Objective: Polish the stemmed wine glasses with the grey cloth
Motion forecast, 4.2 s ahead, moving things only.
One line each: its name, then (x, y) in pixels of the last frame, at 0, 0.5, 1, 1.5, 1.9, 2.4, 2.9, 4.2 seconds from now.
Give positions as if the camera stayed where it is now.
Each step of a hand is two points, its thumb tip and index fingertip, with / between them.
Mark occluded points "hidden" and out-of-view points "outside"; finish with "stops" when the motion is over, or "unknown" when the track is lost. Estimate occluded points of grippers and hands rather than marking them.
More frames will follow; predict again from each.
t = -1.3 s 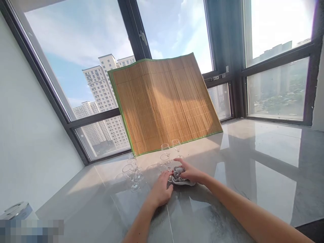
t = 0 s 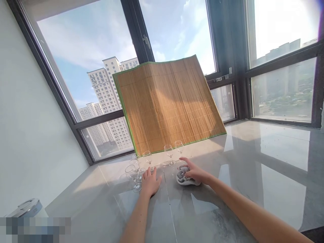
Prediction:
grey cloth: (185, 175) (175, 172) (172, 169) (173, 175) (185, 158) (181, 166) (173, 180) (171, 176)
clear stemmed wine glass: (169, 152) (169, 152) (165, 156) (161, 167) (146, 166) (143, 167) stops
clear stemmed wine glass: (179, 147) (179, 147) (179, 147) (179, 147) (179, 147) (177, 150) (165, 160) (152, 168)
left hand: (160, 177)/(155, 169) (160, 176)/(155, 170) (161, 177)/(162, 171) (165, 180)/(170, 172) (159, 180)/(156, 174) (160, 181)/(158, 183) (165, 180)/(167, 175) (162, 181)/(161, 180)
right hand: (187, 177)/(179, 160) (179, 173)/(173, 158) (175, 169)/(171, 153) (177, 174)/(168, 161) (187, 157)/(189, 145) (182, 163)/(180, 151) (173, 176)/(168, 160) (172, 173)/(166, 154)

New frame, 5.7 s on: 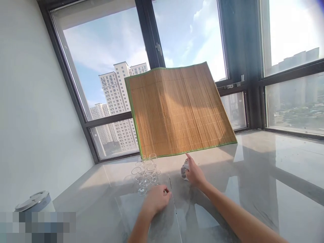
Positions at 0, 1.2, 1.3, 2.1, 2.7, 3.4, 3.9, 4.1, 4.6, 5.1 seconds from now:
grey cloth: (185, 169) (190, 169) (190, 168) (181, 173) (171, 176) (180, 169) (177, 175) (178, 174) (177, 173) (176, 175)
clear stemmed wine glass: (156, 178) (154, 177) (154, 176) (155, 176) (165, 171) (170, 178) (171, 178) (171, 178) (173, 179) (168, 170)
left hand: (168, 192)/(168, 197) (159, 189)/(155, 193) (159, 189)/(155, 193) (157, 184)/(157, 185) (164, 180)/(164, 180) (162, 184)/(167, 184) (162, 184)/(167, 186) (164, 185)/(168, 188) (169, 190)/(172, 195) (169, 179)/(171, 187)
right hand: (189, 170)/(186, 154) (192, 173)/(189, 157) (192, 172)/(190, 157) (187, 176)/(181, 164) (177, 181)/(170, 168) (186, 172)/(179, 161) (180, 175)/(178, 164) (180, 175)/(178, 163) (182, 174)/(178, 164) (179, 175)/(177, 165)

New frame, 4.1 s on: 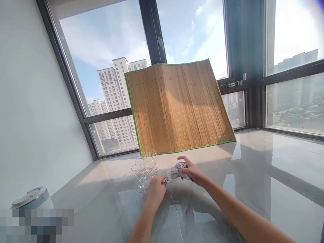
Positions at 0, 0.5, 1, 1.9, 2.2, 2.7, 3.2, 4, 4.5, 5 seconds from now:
grey cloth: (178, 171) (177, 169) (176, 172) (178, 176) (177, 171) (174, 179) (170, 181) (183, 163) (185, 162) (173, 170)
clear stemmed wine glass: (138, 174) (138, 174) (138, 174) (138, 174) (138, 174) (138, 174) (137, 173) (151, 168) (161, 168) (160, 168)
clear stemmed wine glass: (171, 175) (173, 176) (168, 167) (152, 164) (163, 169) (166, 165) (165, 166) (183, 153) stops
left hand: (164, 182)/(167, 185) (169, 187)/(171, 191) (169, 176)/(170, 183) (164, 171)/(164, 179) (167, 179)/(169, 183) (158, 179)/(163, 176) (142, 176)/(132, 173) (151, 176)/(149, 169) (159, 177)/(159, 169) (159, 177)/(156, 166)
right hand: (180, 171)/(178, 160) (182, 171)/(178, 161) (179, 172)/(178, 162) (179, 174)/(175, 165) (179, 171)/(177, 160) (176, 180)/(173, 166) (173, 181)/(171, 169) (184, 163)/(189, 156) (186, 163)/(195, 156) (177, 176)/(172, 161)

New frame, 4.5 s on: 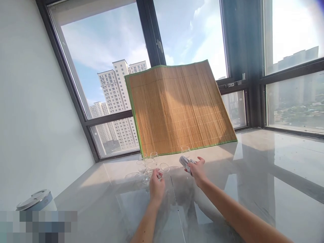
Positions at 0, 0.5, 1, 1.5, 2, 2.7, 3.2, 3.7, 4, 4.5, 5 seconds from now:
grey cloth: (186, 163) (174, 171) (174, 170) (175, 172) (175, 179) (180, 166) (175, 177) (174, 178) (177, 176) (173, 181) (176, 173)
clear stemmed wine glass: (163, 169) (162, 169) (168, 176) (169, 175) (171, 181) (169, 173) (166, 167) (163, 167) (163, 167) (169, 167) (177, 163)
left hand: (160, 178)/(161, 170) (161, 178)/(157, 168) (166, 184)/(171, 176) (164, 181)/(166, 171) (163, 186)/(169, 176) (170, 181)/(170, 175) (169, 174)/(165, 181) (167, 173)/(167, 179) (168, 174)/(168, 180) (170, 182)/(172, 179) (156, 175)/(160, 173)
right hand: (187, 164)/(196, 156) (179, 177)/(173, 162) (181, 175)/(172, 163) (181, 173)/(177, 161) (184, 181)/(175, 168) (180, 165)/(180, 157) (177, 179)/(175, 167) (175, 178)/(173, 166) (176, 174)/(175, 162) (175, 180)/(172, 167) (177, 173)/(181, 160)

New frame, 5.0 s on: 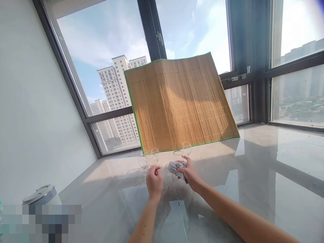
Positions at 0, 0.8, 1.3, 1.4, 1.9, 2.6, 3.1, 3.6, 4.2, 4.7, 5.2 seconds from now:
grey cloth: (177, 169) (186, 163) (188, 162) (188, 162) (190, 159) (174, 168) (174, 170) (173, 173) (177, 166) (179, 162) (179, 167)
clear stemmed wine glass: (178, 159) (188, 155) (190, 154) stops
clear stemmed wine glass: (151, 162) (151, 162) (151, 162) (151, 162) (151, 162) (152, 163) (165, 165) (167, 170) (168, 169) (169, 166) (171, 169)
left hand: (157, 171)/(161, 169) (150, 170)/(145, 165) (148, 170)/(143, 168) (147, 171)/(141, 169) (147, 171)/(141, 170) (159, 172)/(154, 166) (164, 171)/(164, 175) (162, 176)/(166, 176) (163, 176)/(170, 175) (160, 172)/(163, 167) (161, 175)/(164, 169)
right hand: (178, 169)/(182, 156) (186, 164)/(194, 152) (187, 162)/(199, 150) (188, 163)/(199, 151) (190, 161)/(200, 150) (179, 172)/(174, 157) (179, 174)/(173, 158) (179, 175)/(172, 159) (182, 168)/(177, 155) (183, 165)/(180, 153) (178, 168)/(176, 156)

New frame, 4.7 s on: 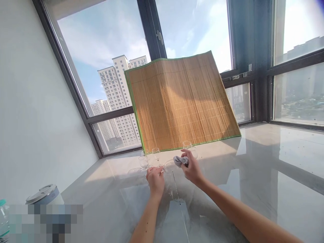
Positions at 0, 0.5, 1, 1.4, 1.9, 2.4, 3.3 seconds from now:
clear stemmed wine glass: (170, 166) (172, 169) (175, 167) (159, 160) (167, 165) (171, 168) (159, 160)
left hand: (161, 172)/(164, 167) (162, 174)/(165, 169) (171, 174)/(173, 175) (164, 165)/(165, 173) (168, 172)/(166, 179) (167, 176)/(169, 181) (164, 167)/(164, 175)
right hand: (184, 164)/(181, 153) (178, 168)/(177, 155) (182, 158)/(186, 150) (179, 163)/(181, 152) (177, 168)/(176, 154) (180, 164)/(179, 152) (182, 162)/(181, 151)

